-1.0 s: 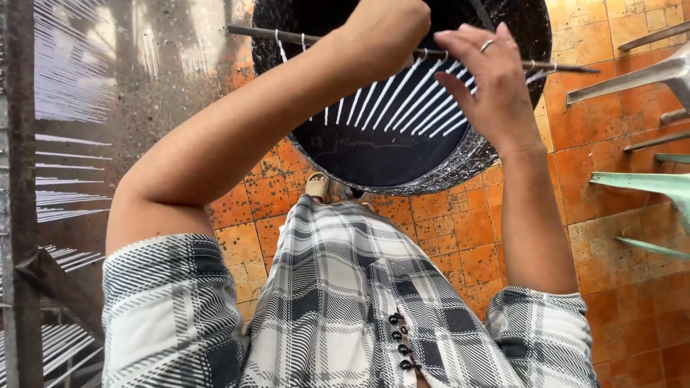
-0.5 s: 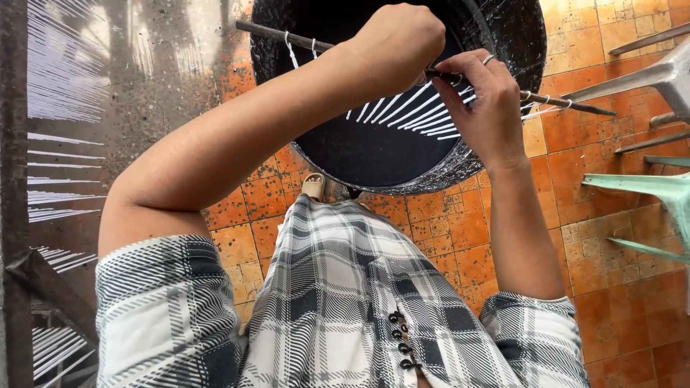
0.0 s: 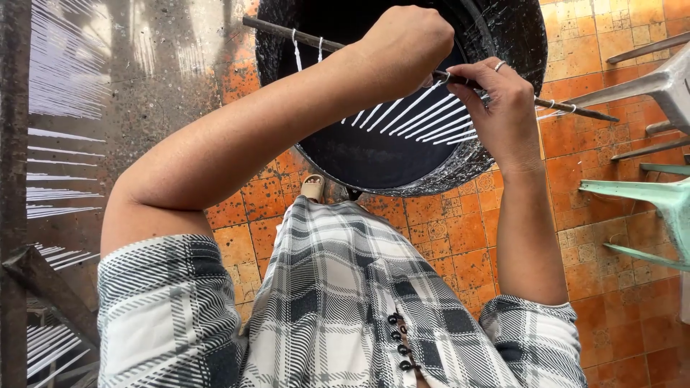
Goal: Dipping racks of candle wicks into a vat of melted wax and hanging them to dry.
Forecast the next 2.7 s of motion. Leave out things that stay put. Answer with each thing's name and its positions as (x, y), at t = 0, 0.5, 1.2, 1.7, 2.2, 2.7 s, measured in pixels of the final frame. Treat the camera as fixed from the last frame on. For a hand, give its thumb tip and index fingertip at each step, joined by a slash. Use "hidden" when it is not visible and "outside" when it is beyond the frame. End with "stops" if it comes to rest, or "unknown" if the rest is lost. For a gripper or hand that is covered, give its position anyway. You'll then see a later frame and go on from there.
wooden rod with hanging white candle wicks: (429, 88) (419, 92) (402, 68) outside (382, 78) (377, 106)
left hand: (423, 71)/(419, 63) (397, 85)/(390, 67) outside (295, 74)/(268, 50) (295, 79)/(270, 51) (288, 76)/(266, 53)
right hand: (449, 83)/(449, 70) (444, 93)/(445, 81) (440, 66)/(438, 60) outside (400, 89)/(401, 85) (394, 111)/(395, 107)

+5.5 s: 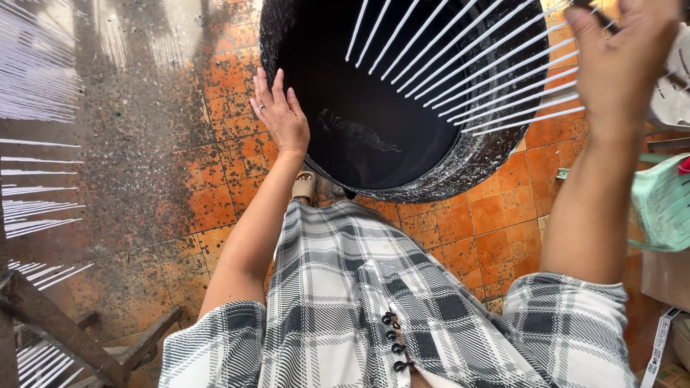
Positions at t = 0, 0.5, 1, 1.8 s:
wooden rod with hanging white candle wicks: hidden (412, 88) (390, 82) (384, 84)
left hand: (289, 90)/(281, 71) (288, 87)/(281, 68) (289, 86)/(282, 66) (291, 75)/(285, 53)

